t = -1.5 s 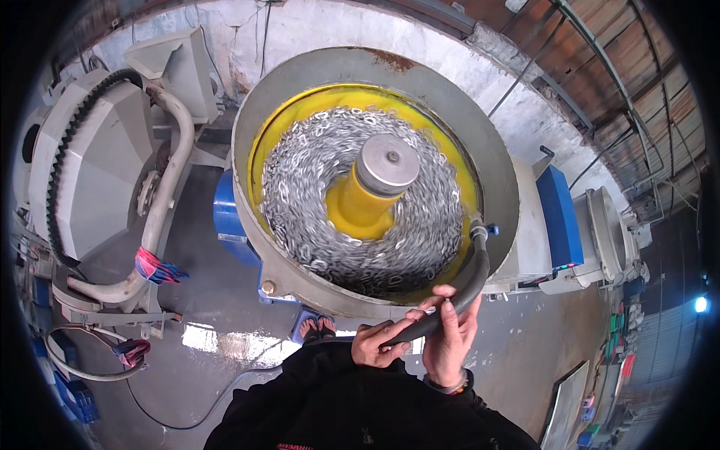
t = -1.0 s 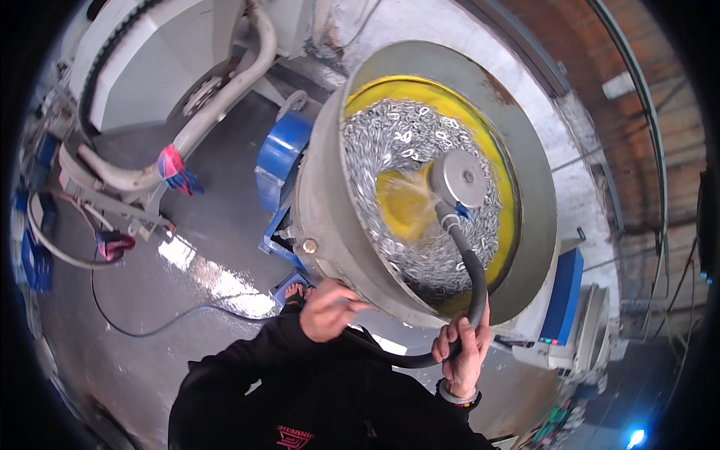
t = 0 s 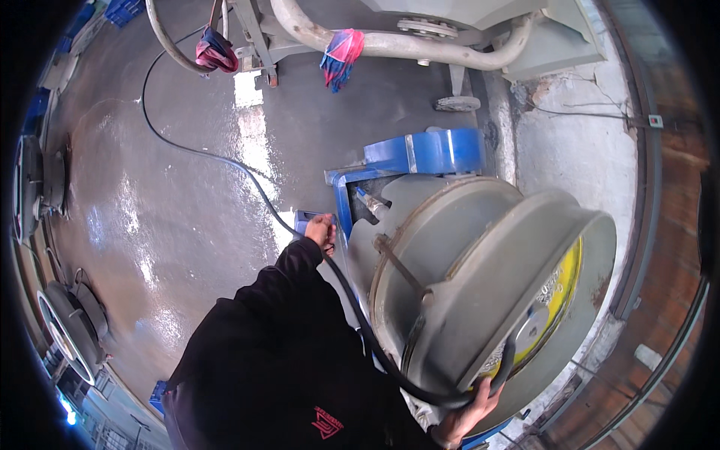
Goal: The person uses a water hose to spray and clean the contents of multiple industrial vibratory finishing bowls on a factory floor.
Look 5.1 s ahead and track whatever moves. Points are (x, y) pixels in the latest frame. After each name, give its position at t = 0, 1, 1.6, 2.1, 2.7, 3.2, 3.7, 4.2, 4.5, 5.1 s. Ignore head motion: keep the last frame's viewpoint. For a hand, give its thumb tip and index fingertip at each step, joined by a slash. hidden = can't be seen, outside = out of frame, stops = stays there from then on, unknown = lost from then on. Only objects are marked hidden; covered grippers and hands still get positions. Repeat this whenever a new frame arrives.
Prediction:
black water hose with blue-tap nozzle: (501, 377) hidden hidden hidden (472, 365) (450, 337) (511, 321) (500, 294) (501, 295) (506, 292)
blue drain valve lever: (359, 191) (352, 199) (386, 191) (384, 191) hidden hidden hidden hidden hidden hidden
left hand: (328, 219)/(333, 218) (361, 206)/(352, 210) (378, 197)/(385, 193) (366, 212)/(359, 204) (367, 345)/(386, 341) (428, 361)/(425, 350) (494, 343)/(507, 311) (493, 314)/(476, 289) (497, 311)/(481, 292) (501, 307)/(484, 289)

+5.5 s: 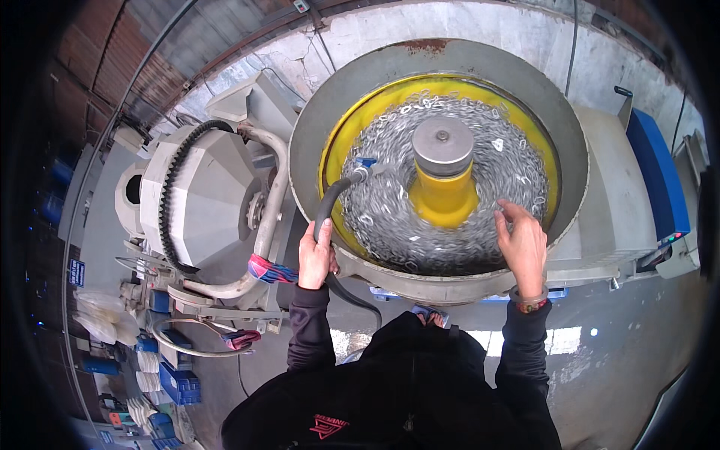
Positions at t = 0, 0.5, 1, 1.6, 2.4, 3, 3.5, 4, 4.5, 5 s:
right hand: (502, 215)/(505, 203) (513, 205)/(519, 184) (514, 206)/(517, 186) (514, 208)/(519, 188) (511, 209)/(513, 195) stops

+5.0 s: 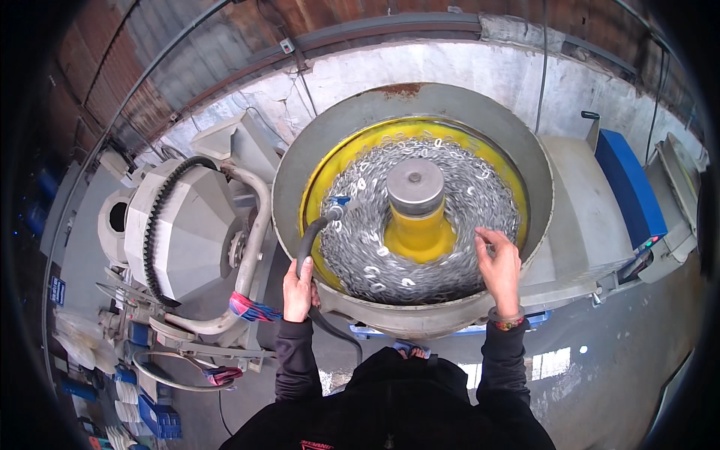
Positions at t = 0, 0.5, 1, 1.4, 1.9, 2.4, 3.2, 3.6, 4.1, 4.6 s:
right hand: (480, 241)/(481, 231) (479, 240)/(479, 232) (480, 239)/(480, 231) (485, 234)/(485, 226) (483, 237)/(483, 229) (484, 236)/(483, 230) (481, 239)/(481, 232) (482, 239)/(481, 232) (529, 244)/(553, 226) (521, 246)/(545, 221)

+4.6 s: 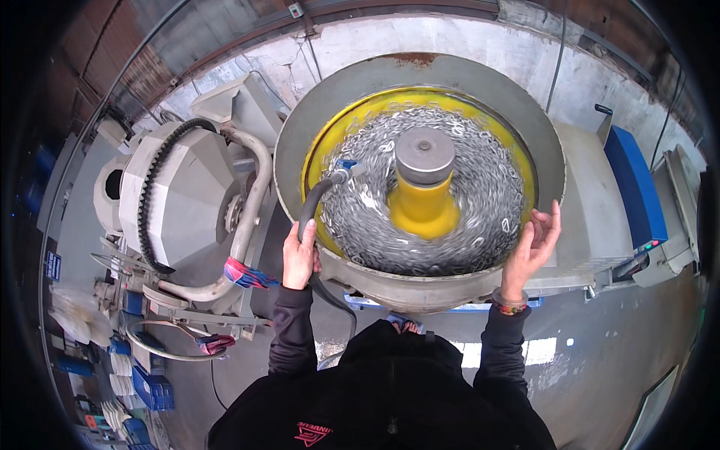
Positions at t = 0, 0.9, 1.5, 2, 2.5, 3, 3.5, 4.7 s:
right hand: (530, 226)/(556, 205) (526, 223)/(531, 203) (522, 221)/(521, 204) (523, 221)/(520, 205) (514, 319)/(508, 322) (441, 362)/(438, 359) (439, 365)/(435, 362) (496, 352)/(492, 352)

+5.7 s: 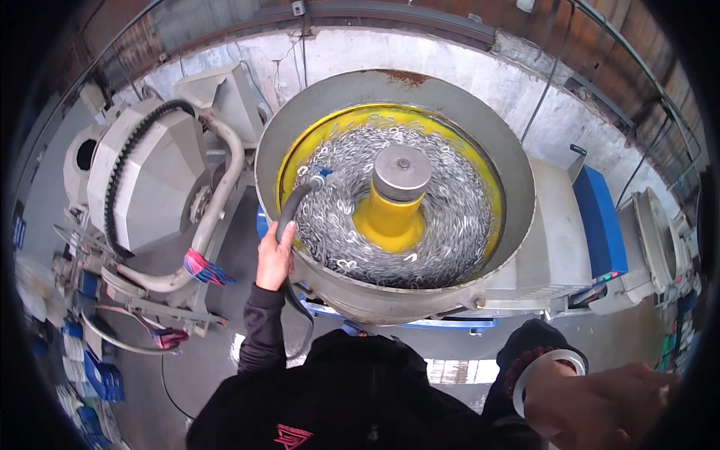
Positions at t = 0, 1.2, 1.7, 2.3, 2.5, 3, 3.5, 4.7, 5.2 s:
black water hose with blue-tap nozzle: (286, 216) (295, 224) (299, 224) (291, 226) (290, 224) (292, 224) (292, 223) (287, 226) (282, 216)
left hand: (291, 226)/(289, 228) (300, 231)/(292, 231) (306, 233)/(297, 232) (297, 232)/(295, 238) (296, 232)/(290, 235) (297, 232)/(294, 240) (296, 232)/(294, 243) (293, 236)/(291, 244) (280, 227)/(279, 229)

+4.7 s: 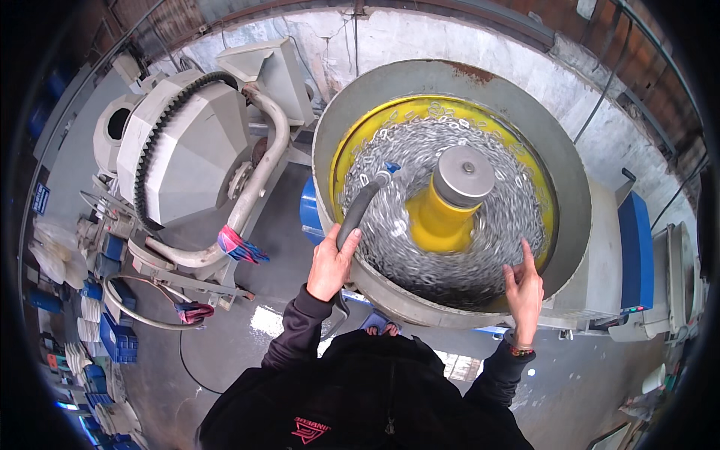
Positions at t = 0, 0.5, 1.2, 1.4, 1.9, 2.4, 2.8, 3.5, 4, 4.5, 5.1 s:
black water hose with blue-tap nozzle: (351, 220) (346, 209) (348, 203) (347, 204) (348, 205) (350, 205) (350, 205) (354, 216) stops
left hand: (358, 233)/(352, 239) (344, 222)/(340, 221) (350, 221)/(347, 225) (349, 222)/(348, 225) (347, 220)/(346, 226) (348, 222)/(348, 230) (343, 228)/(339, 223) (358, 229)/(349, 228) stops
right hand: (510, 270)/(528, 242) (493, 267)/(515, 241) (494, 266)/(516, 239) (493, 265)/(516, 238) (492, 264)/(495, 256) (493, 268)/(495, 262) (504, 273)/(503, 271) (511, 270)/(512, 262) stops

